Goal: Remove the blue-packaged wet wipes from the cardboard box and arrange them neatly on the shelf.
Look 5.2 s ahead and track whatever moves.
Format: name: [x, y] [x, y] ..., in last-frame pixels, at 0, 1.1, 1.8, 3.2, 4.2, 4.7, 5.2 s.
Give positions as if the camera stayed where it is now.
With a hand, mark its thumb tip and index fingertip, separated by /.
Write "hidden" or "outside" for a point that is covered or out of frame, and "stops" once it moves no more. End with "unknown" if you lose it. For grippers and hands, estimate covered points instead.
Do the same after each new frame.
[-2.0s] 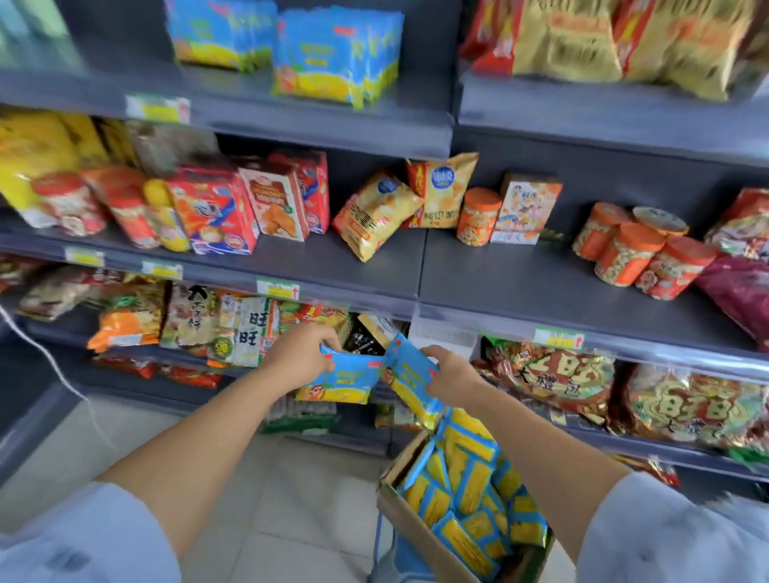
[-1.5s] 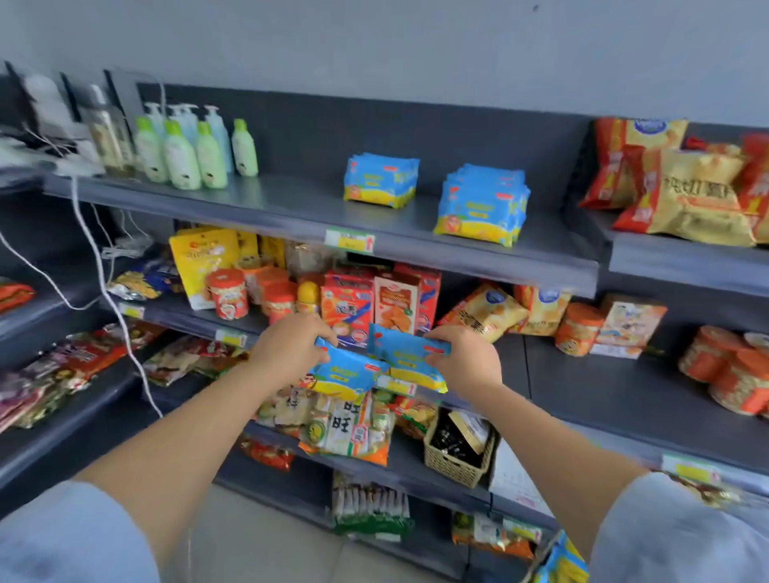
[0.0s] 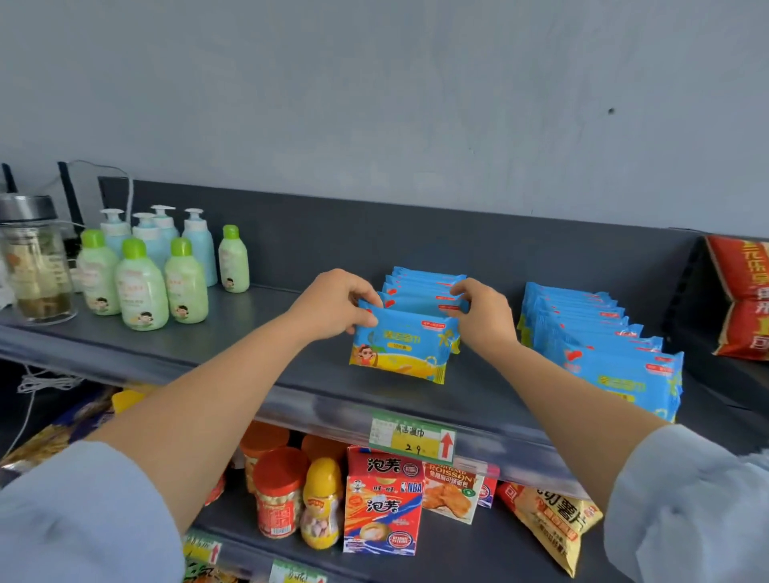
blue and yellow wet wipes pack: [402, 343] [422, 328] [423, 328] [411, 319] stops
left hand: [372, 321]/[379, 309] [390, 318]/[395, 287] [408, 340]/[405, 303] outside outside outside outside
right hand: [466, 312]/[454, 292] [467, 314]/[454, 290] [476, 353]/[474, 310] outside outside outside outside

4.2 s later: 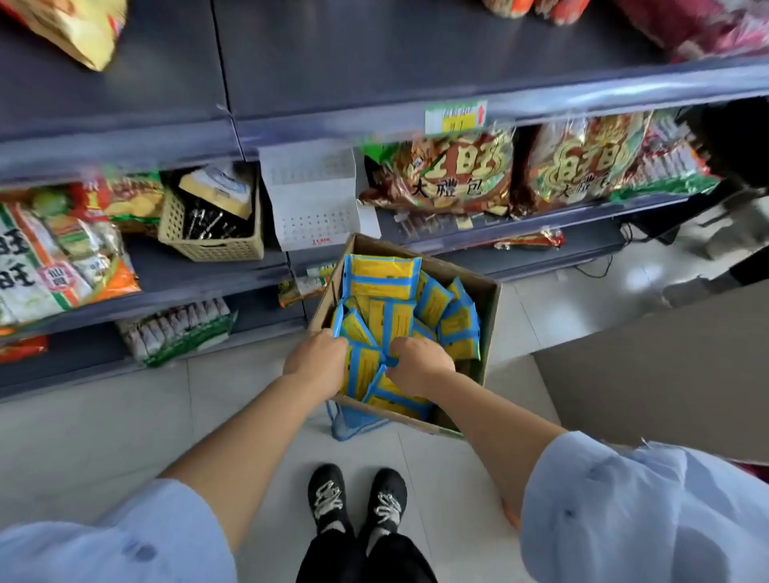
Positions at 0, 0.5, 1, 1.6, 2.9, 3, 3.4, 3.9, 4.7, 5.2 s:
blue and yellow wet wipes pack: [361, 369] [361, 368] [347, 318] [151, 309] hidden hidden hidden hidden hidden hidden
blue and yellow wet wipes pack: [400, 394] [390, 399] [404, 343] [307, 258] hidden hidden hidden hidden hidden hidden
left hand: [336, 362]/[337, 354] [344, 369]/[334, 359] [329, 314]/[332, 293] [83, 293]/[110, 256] unknown
right hand: [393, 365]/[395, 352] [372, 375]/[390, 372] [411, 333]/[428, 331] [326, 227]/[336, 225] unknown

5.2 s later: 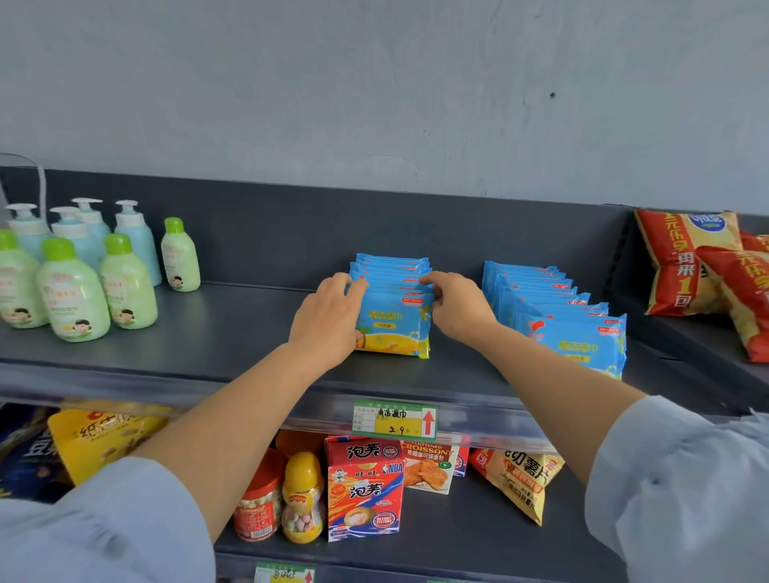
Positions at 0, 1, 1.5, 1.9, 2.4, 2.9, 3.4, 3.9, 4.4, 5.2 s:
left hand: [361, 329]/[361, 278] [493, 445]/[484, 368] outside/[628, 575] outside outside outside outside outside outside outside
right hand: [440, 303]/[424, 275] [573, 455]/[559, 391] outside/[737, 575] outside outside outside outside outside outside outside

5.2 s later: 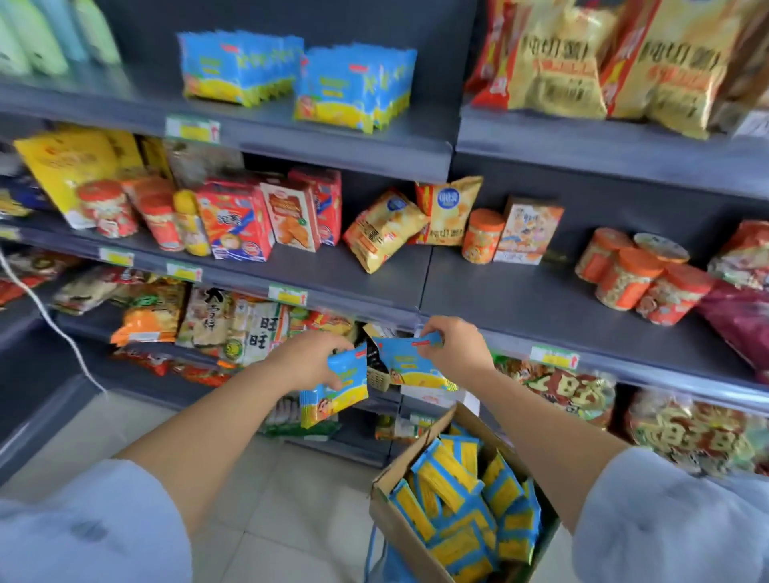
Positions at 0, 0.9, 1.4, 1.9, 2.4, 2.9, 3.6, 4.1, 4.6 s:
blue and yellow wet wipes pack: [334, 386] [87, 190] [60, 90] [122, 61] [140, 49] [178, 65] [190, 64] [178, 58] [167, 58]
blue and yellow wet wipes pack: [412, 361] [174, 168] [137, 64] [191, 50] [207, 43] [206, 46] hidden hidden hidden
left hand: [342, 387]/[352, 344] [90, 184]/[92, 166] [68, 92]/[66, 66] [126, 65]/[127, 42] [147, 53]/[146, 28] [176, 64]/[186, 36] [179, 71]/[189, 30] [190, 74]/[198, 23] [266, 126]/[279, 85]
right hand: [420, 342]/[424, 339] [197, 149]/[203, 136] [163, 47]/[174, 38] [207, 44]/[215, 35] [232, 52]/[243, 44] [243, 57]/[241, 44] [248, 63]/[244, 39] [248, 81]/[251, 41] [308, 143]/[320, 112]

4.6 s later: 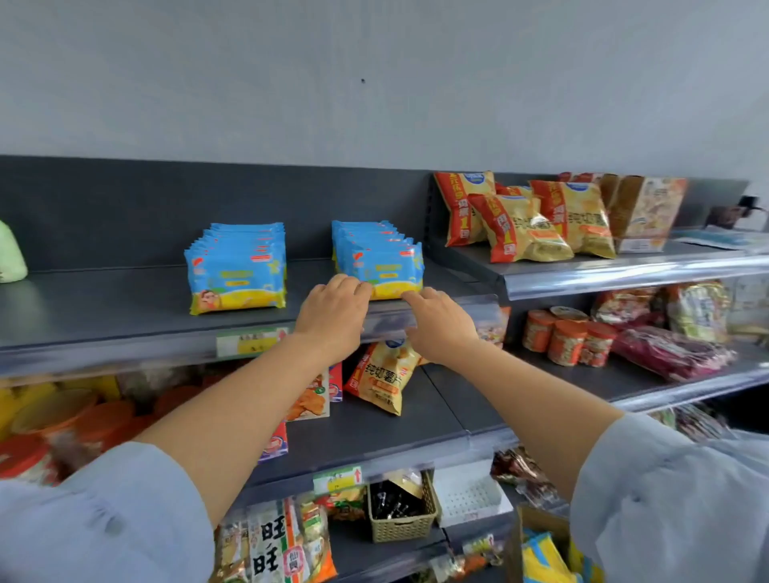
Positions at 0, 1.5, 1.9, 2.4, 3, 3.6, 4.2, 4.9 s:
blue and yellow wet wipes pack: hidden [573, 572] [573, 572] [569, 565] outside outside [559, 562] outside
blue and yellow wet wipes pack: hidden hidden hidden hidden hidden outside [544, 531] [416, 509]
left hand: [361, 320]/[366, 282] [552, 553]/[554, 536] outside [553, 562]/[517, 566] outside outside [526, 570]/[518, 545] outside/[395, 566]
right hand: [410, 325]/[404, 295] [598, 554]/[582, 529] outside/[575, 564] outside [570, 570]/[533, 541] [583, 574]/[565, 576] [547, 509]/[536, 506] [429, 484]/[426, 472]

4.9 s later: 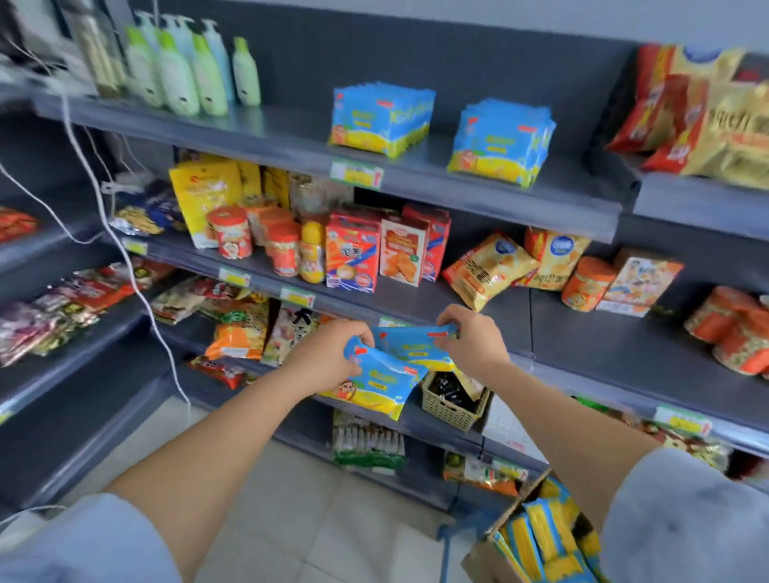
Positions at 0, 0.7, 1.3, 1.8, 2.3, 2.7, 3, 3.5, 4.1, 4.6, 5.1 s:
blue and yellow wet wipes pack: [376, 379] [304, 189] [282, 93] [253, 82] [279, 96] [294, 98] [302, 96] [316, 98] [322, 99] [312, 90] [294, 78]
blue and yellow wet wipes pack: [418, 345] [345, 168] [304, 59] [287, 63] [307, 83] [315, 86] [321, 83] [324, 80] [322, 75] [312, 66] [296, 54]
left hand: [361, 366]/[371, 351] [288, 190]/[289, 164] [268, 89]/[266, 61] [244, 79]/[242, 56] [269, 94]/[268, 76] [283, 93]/[283, 78] [289, 87]/[290, 75] [292, 88]/[302, 73] [301, 107]/[307, 71] [295, 109]/[297, 70] [274, 111]/[275, 74]
right hand: [438, 335]/[440, 325] [364, 162]/[369, 149] [324, 53]/[327, 40] [301, 55]/[304, 45] [320, 78]/[323, 70] [331, 86]/[334, 81] [334, 82]/[339, 82] [348, 76]/[342, 77] [340, 77]/[341, 81] [331, 82]/[331, 79] [314, 88]/[315, 80]

